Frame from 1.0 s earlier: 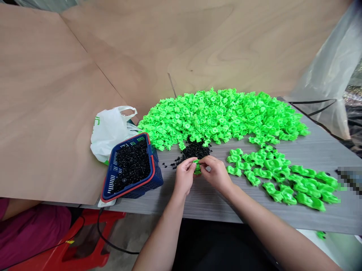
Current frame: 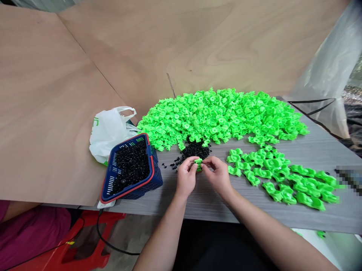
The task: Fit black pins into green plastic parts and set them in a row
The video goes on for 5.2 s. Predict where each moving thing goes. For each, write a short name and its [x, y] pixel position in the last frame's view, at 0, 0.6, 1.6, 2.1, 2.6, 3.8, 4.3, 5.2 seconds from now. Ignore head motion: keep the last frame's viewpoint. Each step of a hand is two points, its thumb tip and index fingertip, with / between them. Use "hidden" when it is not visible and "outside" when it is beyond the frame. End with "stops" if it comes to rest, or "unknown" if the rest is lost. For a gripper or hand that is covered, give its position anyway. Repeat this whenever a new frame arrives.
green plastic part: [199, 164] [199, 168] [221, 174] [233, 178] stops
green plastic part: hidden [182, 145] [181, 146] [176, 151] [187, 159] [195, 166] [198, 167] [198, 168]
left hand: [198, 163]/[199, 158] [197, 162]/[199, 159] [184, 148]/[186, 146] [181, 148]/[178, 149] [187, 157]/[187, 151] [199, 166]/[197, 157] [200, 167]/[199, 157] [197, 163]/[199, 159]
right hand: [203, 165]/[203, 165] [201, 165]/[199, 161] [217, 176]/[212, 169] [204, 167]/[200, 166] [207, 163]/[204, 163] [202, 162]/[202, 161] [200, 163]/[201, 163] [201, 165]/[200, 165]

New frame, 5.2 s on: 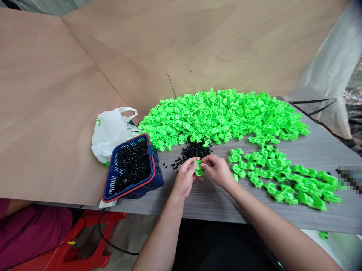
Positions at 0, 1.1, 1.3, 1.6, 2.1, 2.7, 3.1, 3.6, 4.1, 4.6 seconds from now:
green plastic part: [199, 168] [198, 168] [192, 163] [190, 164] [192, 164] [193, 164] [192, 164] [197, 166] [198, 167] [198, 169]
left hand: [197, 163]/[200, 159] [197, 162]/[199, 159] [191, 159]/[191, 154] [193, 163]/[189, 157] [192, 164]/[188, 162] [196, 164]/[190, 156] [196, 165]/[194, 157] [202, 169]/[200, 159] [202, 169]/[201, 159] [198, 164]/[200, 161]
right hand: [202, 164]/[201, 164] [200, 163]/[201, 161] [203, 167]/[201, 166] [206, 175]/[202, 173] [209, 168]/[205, 167] [207, 163]/[208, 162] [203, 170]/[204, 167] [204, 167]/[202, 166] [204, 168]/[198, 168] [203, 169]/[197, 169]

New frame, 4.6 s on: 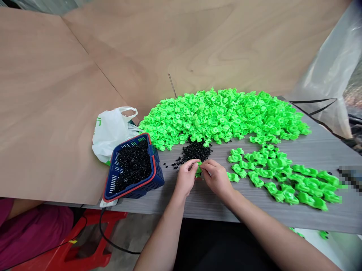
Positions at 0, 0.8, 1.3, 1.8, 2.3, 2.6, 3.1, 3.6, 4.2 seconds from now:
green plastic part: [199, 169] [199, 167] [200, 168] [217, 179] [228, 179] hidden hidden hidden hidden
green plastic part: hidden hidden hidden hidden hidden [175, 151] [174, 152] [187, 162] [184, 162]
left hand: [199, 163]/[200, 160] [200, 163]/[200, 160] [199, 163]/[200, 159] [189, 159]/[188, 158] [175, 149]/[173, 144] [177, 150]/[178, 149] [179, 149]/[177, 151] [184, 163]/[185, 157] [180, 159]/[183, 158]
right hand: [204, 168]/[197, 168] [203, 165]/[201, 162] [204, 165]/[200, 161] [214, 181]/[212, 176] [229, 182]/[224, 177] [215, 179]/[211, 173] [199, 170]/[197, 169] [199, 168]/[199, 168] [203, 161]/[205, 160]

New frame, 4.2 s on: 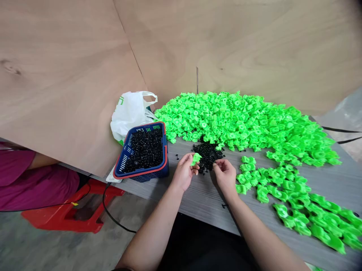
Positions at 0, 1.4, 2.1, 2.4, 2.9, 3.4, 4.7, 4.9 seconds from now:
green plastic part: [196, 159] [196, 163] [210, 170] [210, 170] [210, 171] [210, 170] [209, 165] [210, 165]
left hand: [193, 155]/[195, 155] [195, 158]/[197, 153] [214, 169]/[213, 161] [214, 169]/[213, 162] [212, 166]/[212, 163] [213, 167]/[214, 164] [213, 168]/[209, 158] [213, 168]/[214, 160]
right hand: [215, 163]/[216, 163] [214, 177]/[213, 178] [216, 168]/[215, 167] [214, 168]/[214, 167] [213, 169]/[213, 168] [213, 169]/[213, 167] [218, 169]/[217, 171] [216, 166]/[214, 168]

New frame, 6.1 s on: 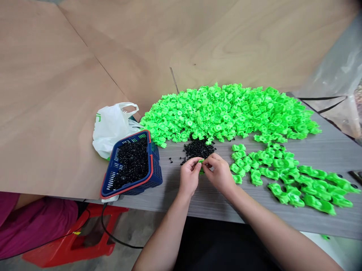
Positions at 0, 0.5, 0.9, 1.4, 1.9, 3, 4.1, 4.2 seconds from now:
left hand: [202, 163]/[203, 159] [200, 162]/[201, 158] [201, 163]/[201, 158] [202, 165]/[203, 160] [202, 163]/[204, 158] [252, 194]/[242, 153] [197, 170]/[178, 150] [200, 169]/[181, 149]
right hand: [205, 164]/[202, 167] [203, 164]/[201, 161] [203, 166]/[202, 160] [205, 165]/[203, 161] [204, 167]/[201, 161] [254, 149]/[255, 142] [237, 136]/[239, 131] [224, 140]/[227, 137]

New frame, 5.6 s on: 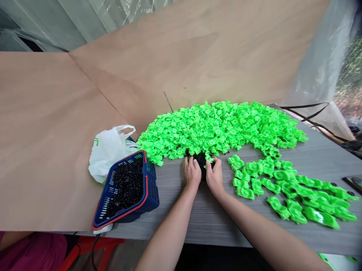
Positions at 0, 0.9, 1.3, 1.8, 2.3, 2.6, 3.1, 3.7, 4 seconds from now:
green plastic part: hidden hidden hidden [217, 162] [210, 165] [200, 178] [192, 182] [199, 182] [201, 181]
pile of black pins: [200, 162] [197, 173] stops
left hand: [195, 160]/[192, 157] [163, 149]/[153, 142] [171, 148]/[162, 145] [189, 168]/[185, 160] [183, 170]/[180, 164] [197, 178]/[194, 167] [194, 179]/[188, 182] [202, 178]/[199, 173] [205, 179]/[201, 174]
right hand: [209, 162]/[211, 160] [217, 162]/[220, 159] [217, 161]/[219, 160] [218, 161]/[221, 159] [207, 167]/[211, 161] [201, 181]/[196, 173] [224, 179]/[220, 174] [213, 177]/[213, 175] [204, 177]/[205, 175]

